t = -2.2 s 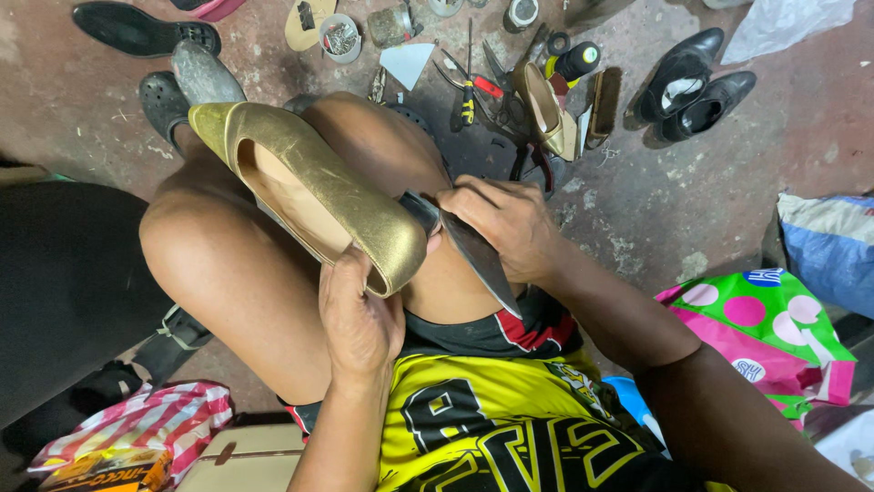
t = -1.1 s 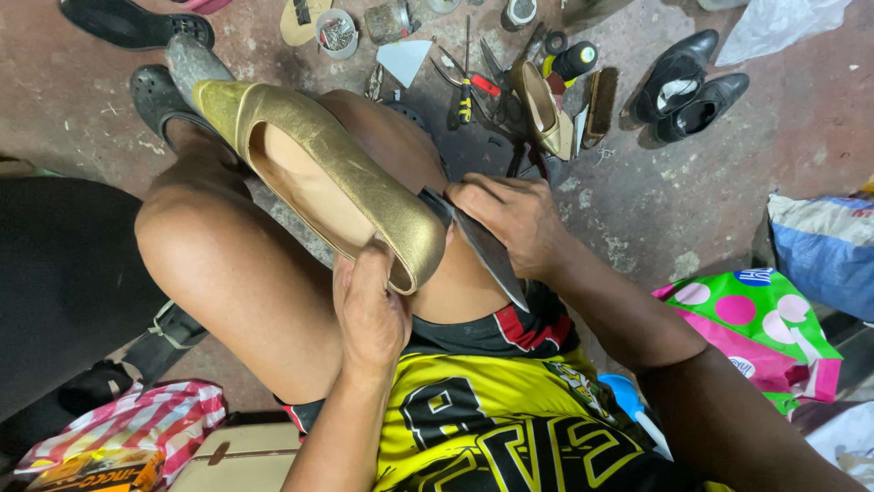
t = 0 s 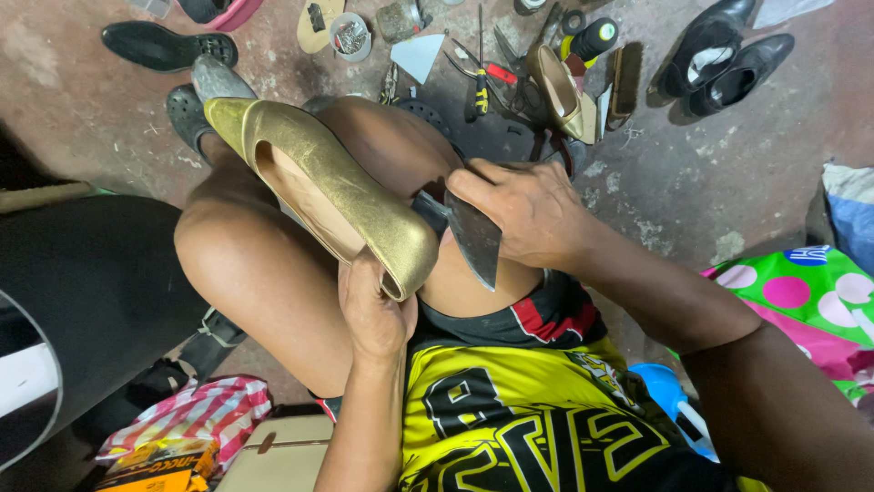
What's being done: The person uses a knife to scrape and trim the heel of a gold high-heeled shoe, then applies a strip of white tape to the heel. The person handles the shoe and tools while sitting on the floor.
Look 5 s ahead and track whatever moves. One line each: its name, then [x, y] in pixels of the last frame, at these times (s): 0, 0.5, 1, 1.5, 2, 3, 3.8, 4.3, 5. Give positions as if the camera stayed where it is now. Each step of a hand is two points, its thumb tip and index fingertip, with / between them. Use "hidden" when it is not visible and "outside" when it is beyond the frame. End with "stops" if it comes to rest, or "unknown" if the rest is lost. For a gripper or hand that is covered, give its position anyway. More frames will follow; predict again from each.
wide curved-blade knife: [472, 235] [466, 228] [459, 205] [463, 215] [464, 223] [473, 239] [465, 232] [476, 254] [462, 234]
left hand: [375, 254]/[388, 227] [367, 240]/[388, 221] [365, 240]/[394, 227] [363, 235]/[398, 212] [363, 232]/[393, 221] [364, 239]/[401, 225] [359, 249]/[389, 213] stops
right hand: [452, 234]/[458, 190] [438, 230]/[456, 183] [430, 230]/[445, 167] [450, 207]/[442, 173] [448, 213]/[440, 173] [462, 217]/[447, 185] [455, 215]/[450, 181] [471, 216]/[442, 191] [450, 219]/[435, 182]

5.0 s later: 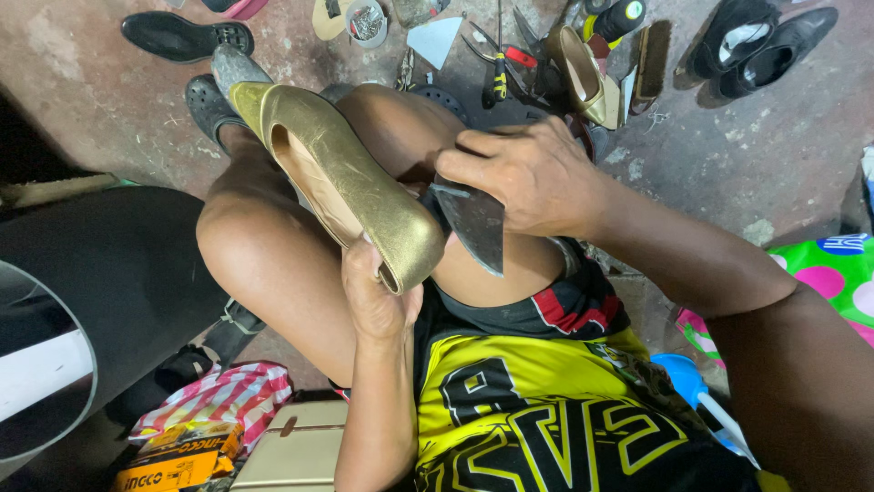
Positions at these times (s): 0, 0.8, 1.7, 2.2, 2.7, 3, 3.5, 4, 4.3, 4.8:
gold high-heeled shoe: [345, 182] [340, 174] [340, 169] [342, 171] [345, 166] [342, 169] [342, 168] [346, 166] [344, 168] [289, 192]
wide curved-blade knife: [472, 221] [495, 225] [479, 222] [468, 206] [479, 223] [476, 217] [484, 199] [475, 220] [467, 204] [474, 154]
left hand: [366, 241]/[396, 203] [352, 221]/[393, 188] [361, 221]/[399, 185] [356, 222]/[390, 184] [361, 213]/[394, 180] [361, 218]/[393, 185] [347, 216]/[395, 181] [358, 211]/[394, 181] [353, 218]/[392, 182] [256, 233]/[311, 186]
right hand: [460, 206]/[444, 168] [485, 223]/[457, 185] [482, 205]/[456, 171] [443, 216]/[449, 160] [459, 210]/[457, 169] [464, 204]/[447, 165] [458, 198]/[445, 168] [461, 199]/[438, 166] [459, 197]/[430, 160] [391, 225]/[365, 196]

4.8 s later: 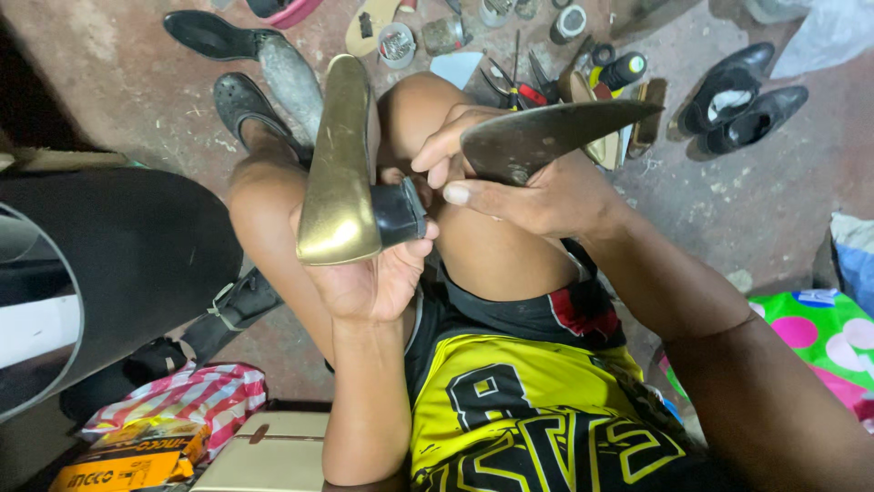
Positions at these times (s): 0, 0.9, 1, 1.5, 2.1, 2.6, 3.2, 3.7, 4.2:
gold high-heeled shoe: [341, 167] [326, 176] [327, 172] [344, 173] [292, 216] [247, 274] [353, 386] [457, 352] [414, 319]
wide curved-blade knife: [533, 139] [471, 138] [471, 138] [493, 125] [554, 145] [560, 189] [563, 182] [551, 182] [529, 197]
left hand: [303, 202]/[364, 164] [304, 213]/[371, 190] [304, 213]/[374, 186] [328, 217]/[399, 187] [369, 268]/[386, 200] [380, 324]/[383, 256] [430, 306]/[386, 261] [426, 265]/[392, 229] [397, 293]/[383, 214]
right hand: [446, 198]/[427, 168] [404, 201]/[401, 196] [403, 195]/[401, 196] [424, 148]/[423, 161] [476, 196]/[452, 180] [467, 263]/[455, 231] [464, 238]/[452, 214] [452, 257]/[448, 194] [455, 260]/[445, 195]

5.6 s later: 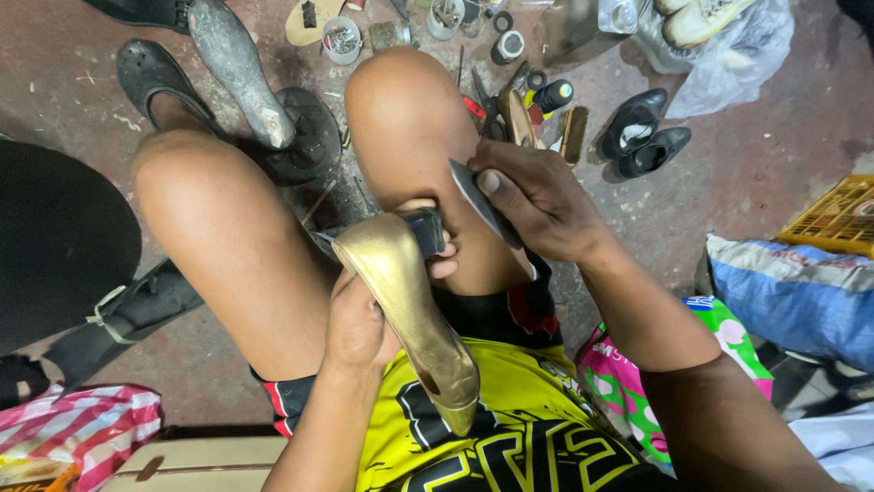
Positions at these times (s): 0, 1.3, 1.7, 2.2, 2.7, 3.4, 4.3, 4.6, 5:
gold high-heeled shoe: [410, 312] [388, 316] [391, 314] stops
left hand: [389, 250]/[423, 215] [376, 252]/[409, 233] stops
right hand: [484, 176]/[476, 178] [440, 227]/[460, 201] [439, 226]/[461, 200] [439, 224]/[454, 193] [440, 238]/[455, 194] [440, 252]/[466, 208] [444, 246]/[466, 208] [451, 237]/[470, 207] [439, 223]/[455, 195]

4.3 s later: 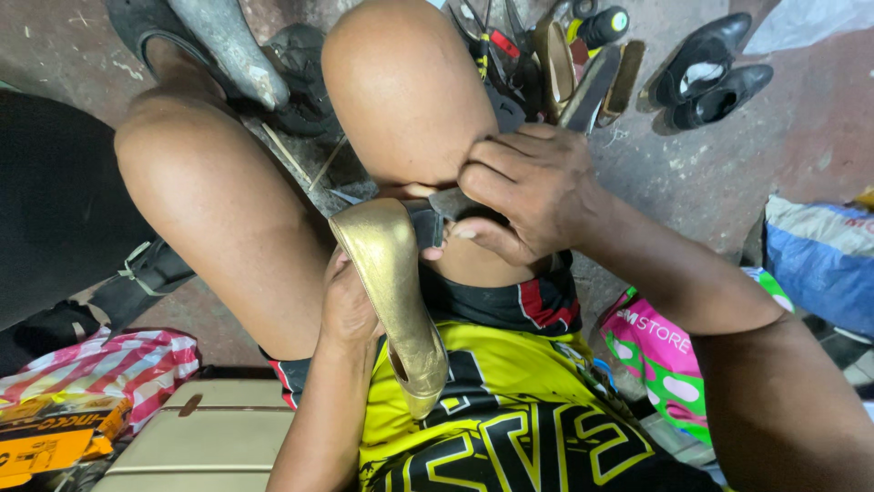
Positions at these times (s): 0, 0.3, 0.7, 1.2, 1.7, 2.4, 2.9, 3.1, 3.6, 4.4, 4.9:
gold high-heeled shoe: [393, 298] [394, 296] [398, 296] [402, 296] [401, 298] [402, 297] [400, 295] [401, 296] [403, 296] [401, 291] [362, 312]
wide curved-blade knife: [508, 175] [510, 172] [513, 166] [517, 170] [515, 173] [518, 175] [516, 176] [514, 177] [522, 178] [529, 192] [570, 142]
left hand: [389, 239]/[402, 207] [390, 240]/[403, 207] [386, 233]/[408, 203] [387, 234]/[404, 203] [394, 238]/[410, 204] [395, 237]/[410, 205] [400, 231]/[420, 199] [398, 233]/[419, 198] [397, 236]/[416, 198] [383, 223]/[414, 186] [309, 265]/[418, 209]
right hand: [449, 227]/[476, 183] [457, 218]/[480, 182] [443, 202]/[462, 168] [446, 220]/[473, 179] [444, 224]/[478, 190] [444, 237]/[475, 186] [444, 231]/[479, 197] [451, 227]/[483, 197] [457, 215]/[469, 182] [455, 233]/[485, 202] [599, 85]/[539, 112]

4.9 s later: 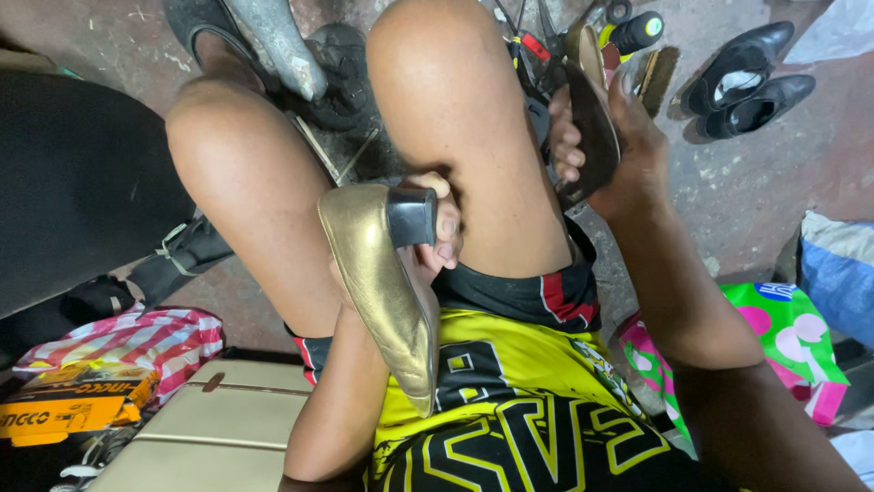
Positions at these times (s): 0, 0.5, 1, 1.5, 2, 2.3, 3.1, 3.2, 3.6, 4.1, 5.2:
gold high-heeled shoe: [384, 290] [384, 301] [404, 287] [409, 237] [331, 209] [307, 200] [399, 176] [404, 180] [401, 193] [404, 164] hidden
wide curved-blade knife: [591, 137] [598, 107] [662, 92] [588, 69] [600, 107] [599, 106] [752, 54] [763, 47] [760, 42] [777, 40] [565, 61]
left hand: [337, 240]/[441, 195] [362, 234]/[431, 189] [451, 291]/[387, 184] [431, 240]/[392, 150] [374, 153]/[351, 95] [363, 121]/[359, 84] [390, 148]/[382, 115] [410, 149]/[395, 121] [408, 163]/[389, 152] [410, 150]/[376, 132] [452, 26]/[497, 44]
right hand: [622, 80]/[561, 108] [676, 53]/[579, 67] [767, 45]/[640, 22] [660, 70]/[575, 53] [579, 125]/[556, 109] [606, 142]/[578, 115] [719, 99]/[684, 75] [722, 99]/[693, 67] [723, 89]/[690, 60] [740, 86]/[701, 68] [563, 87]/[576, 65]

